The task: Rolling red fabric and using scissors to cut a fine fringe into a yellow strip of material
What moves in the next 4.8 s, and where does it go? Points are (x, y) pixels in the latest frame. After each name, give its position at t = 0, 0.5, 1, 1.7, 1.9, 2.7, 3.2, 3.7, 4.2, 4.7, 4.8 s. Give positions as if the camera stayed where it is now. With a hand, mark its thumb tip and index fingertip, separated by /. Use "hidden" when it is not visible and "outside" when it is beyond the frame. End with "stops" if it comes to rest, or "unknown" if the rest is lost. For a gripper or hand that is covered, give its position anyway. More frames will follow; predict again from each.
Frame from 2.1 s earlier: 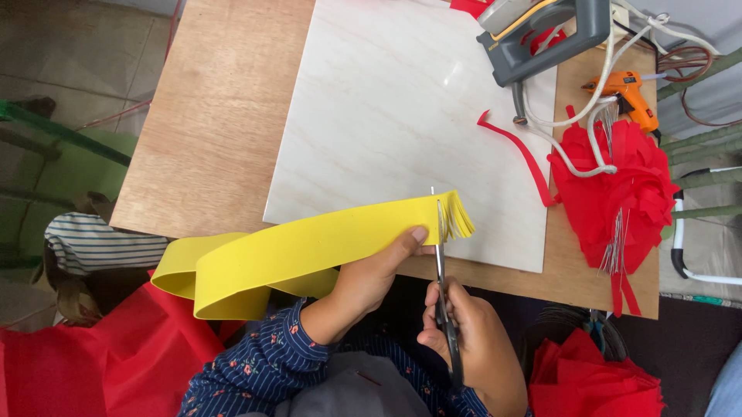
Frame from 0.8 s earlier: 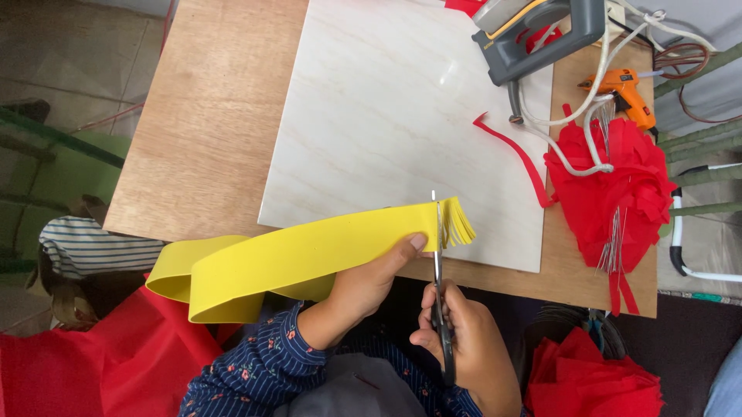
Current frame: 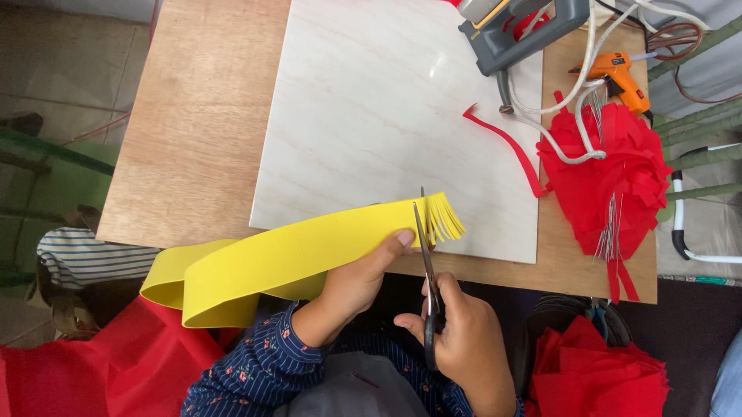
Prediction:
left hand: (407, 232)/(422, 238) (407, 231)/(407, 231) (405, 234)/(399, 226) (406, 232)/(399, 229) (407, 230)/(405, 222) (410, 238)/(412, 234) (408, 235)/(410, 230) (411, 239)/(408, 250) (413, 241)/(411, 248) (411, 241)/(407, 252) (411, 241)/(406, 252)
right hand: (394, 320)/(427, 297) (394, 320)/(428, 297) (395, 319)/(429, 296) (397, 315)/(430, 294) (399, 316)/(427, 293) (406, 332)/(419, 305) (405, 334)/(415, 306) (405, 331)/(417, 303) (404, 327)/(422, 301) stops

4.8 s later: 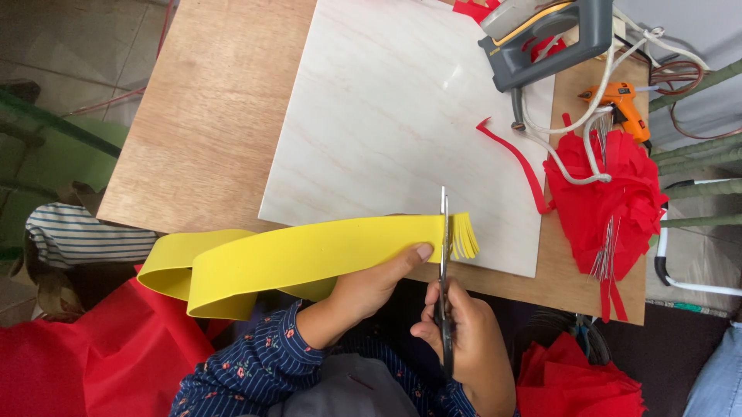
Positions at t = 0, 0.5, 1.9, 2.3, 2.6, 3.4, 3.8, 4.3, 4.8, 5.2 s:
yellow foam strip: (292, 256) (292, 257) (293, 260) (292, 259) (292, 260) (292, 260) (276, 239) (277, 235) (277, 232) (282, 238)
black-handled scissors: (444, 285) (443, 283) (449, 280) (448, 278) (448, 277) (448, 277) (437, 298) (449, 320) (528, 301) (505, 200)
left hand: (424, 245)/(417, 255) (423, 243)/(416, 256) (433, 258)/(425, 287) (431, 258)/(426, 277) (434, 257)/(425, 292) (435, 256)/(426, 295) (402, 214)/(416, 211) (401, 213)/(412, 208) (407, 221)/(416, 225) (434, 262)/(413, 241)
right hand: (410, 327)/(427, 303) (406, 322)/(427, 301) (424, 330)/(427, 302) (422, 328)/(428, 301) (420, 322)/(425, 299) (418, 318)/(427, 297) (428, 359)/(420, 322) (462, 390)/(433, 347) (487, 339)/(486, 312) (438, 235)/(474, 213)

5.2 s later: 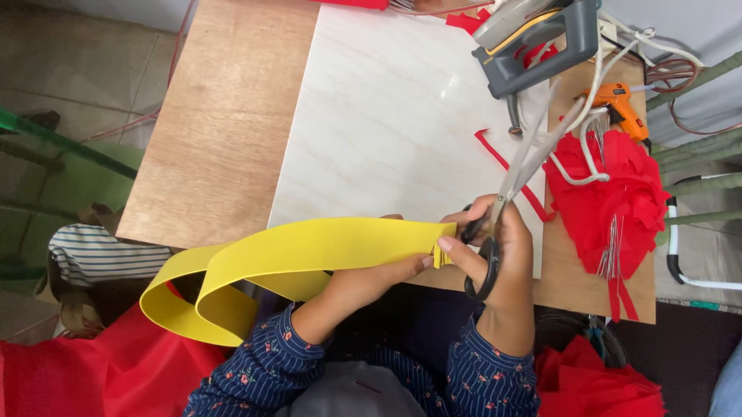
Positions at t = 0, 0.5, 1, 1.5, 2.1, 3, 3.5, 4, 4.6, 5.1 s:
yellow foam strip: (290, 248) (296, 258) (291, 250) (293, 239) (291, 233) (281, 231) (277, 168) outside (275, 117) (257, 99)
black-handled scissors: (502, 203) (505, 193) (503, 187) (498, 191) (499, 201) (488, 200) (496, 199) (494, 204) (478, 165) (456, 142)
left hand: (437, 266)/(416, 247) (437, 259)/(425, 229) (442, 253)/(426, 217) (416, 216)/(419, 210) (398, 177)/(392, 189) (391, 183)/(384, 210) (394, 143)/(384, 174) outside (426, 114)/(432, 118) (396, 81)/(396, 83)
right hand: (439, 239)/(472, 217) (441, 222)/(474, 208) (444, 217)/(477, 202) (445, 210)/(472, 202) (454, 208)/(472, 203) (454, 213)/(464, 185) (458, 211)/(467, 193) (459, 212)/(465, 198) (469, 196)/(448, 177) (472, 163)/(432, 171)

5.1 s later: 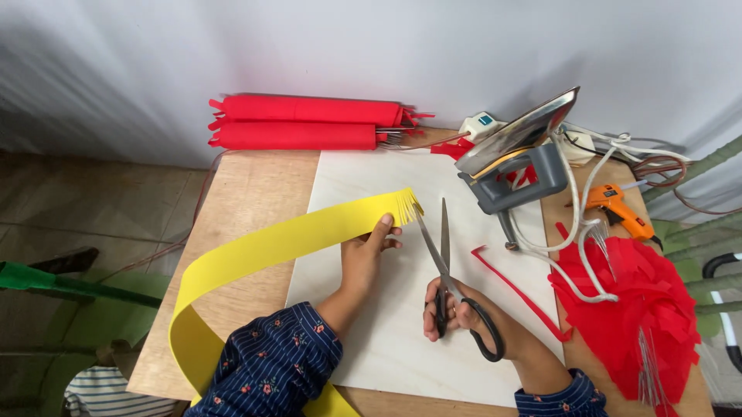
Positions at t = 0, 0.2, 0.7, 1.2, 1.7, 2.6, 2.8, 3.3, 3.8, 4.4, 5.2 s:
yellow foam strip: (261, 248) (259, 233) (279, 256) (286, 263) (284, 266) (284, 269) (283, 271) (283, 272) stops
black-handled scissors: (446, 280) (439, 281) (436, 257) (442, 260) (442, 262) (442, 262) (442, 263) (443, 260) (442, 258) stops
left hand: (387, 217)/(388, 215) (387, 202)/(386, 199) (421, 225)/(424, 226) (431, 227)/(437, 233) (435, 232)/(435, 232) stops
right hand: (462, 309)/(429, 305) (453, 304)/(424, 304) (422, 293)/(423, 271) (425, 294)/(426, 268) (423, 298)/(428, 268) (420, 296)/(434, 265) (419, 295)/(434, 266) (418, 294)/(436, 264) (417, 293)/(437, 264) (420, 289)/(438, 266) (424, 288)/(437, 269)

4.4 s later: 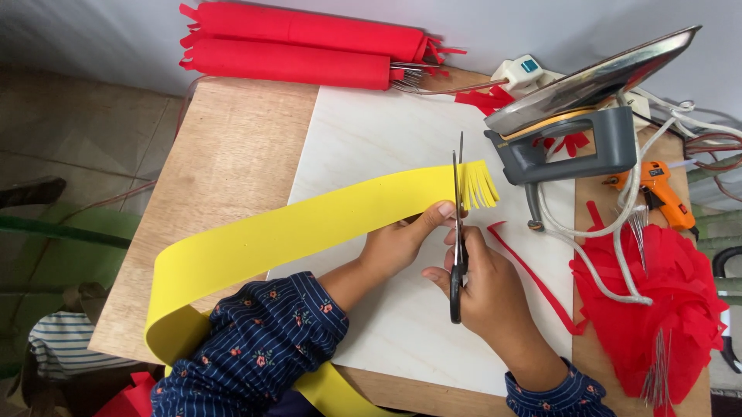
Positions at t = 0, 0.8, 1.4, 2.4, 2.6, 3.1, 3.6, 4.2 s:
left hand: (454, 206)/(454, 204) (455, 207)/(451, 200) (446, 196)/(448, 195) (450, 205)/(446, 199) (447, 197)/(448, 196) stops
right hand: (426, 270)/(450, 245) (431, 269)/(448, 248) (429, 270)/(442, 250) (433, 284)/(450, 250) (434, 291)/(441, 255) (438, 289)/(441, 257) (434, 283)/(444, 254) (432, 281)/(448, 255)

